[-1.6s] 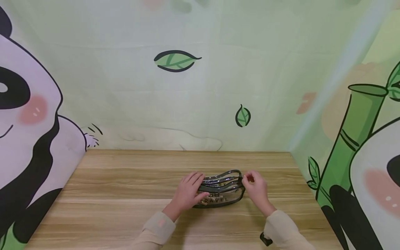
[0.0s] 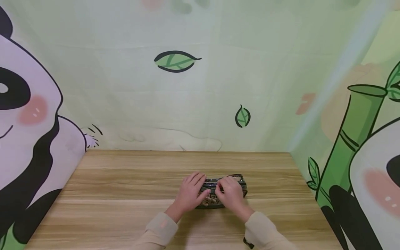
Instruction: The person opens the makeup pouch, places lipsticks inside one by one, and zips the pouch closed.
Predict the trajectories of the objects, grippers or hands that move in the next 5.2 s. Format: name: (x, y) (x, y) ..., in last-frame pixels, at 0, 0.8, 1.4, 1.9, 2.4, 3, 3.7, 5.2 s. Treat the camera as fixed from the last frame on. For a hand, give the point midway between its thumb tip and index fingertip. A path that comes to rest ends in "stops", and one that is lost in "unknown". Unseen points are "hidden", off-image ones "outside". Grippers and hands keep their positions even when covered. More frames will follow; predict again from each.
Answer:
left hand: (205, 178) (205, 178) (205, 177) (205, 178) (205, 177) (206, 179) (202, 177) (216, 179)
right hand: (215, 181) (214, 182) (222, 182) (225, 180) (229, 175) stops

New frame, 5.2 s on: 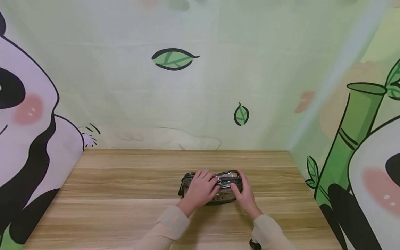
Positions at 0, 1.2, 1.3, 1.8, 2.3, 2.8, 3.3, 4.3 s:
left hand: (215, 178) (216, 179) (215, 179) (214, 181) (216, 181) (214, 176) (209, 175) (206, 174)

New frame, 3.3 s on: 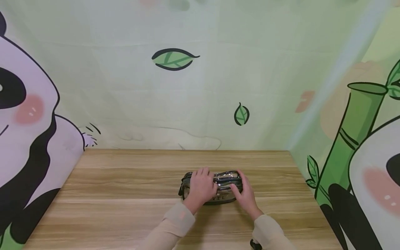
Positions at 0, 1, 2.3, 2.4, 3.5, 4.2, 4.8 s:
left hand: (209, 175) (207, 174) (196, 175) (196, 175) (184, 174) (178, 174) (176, 175)

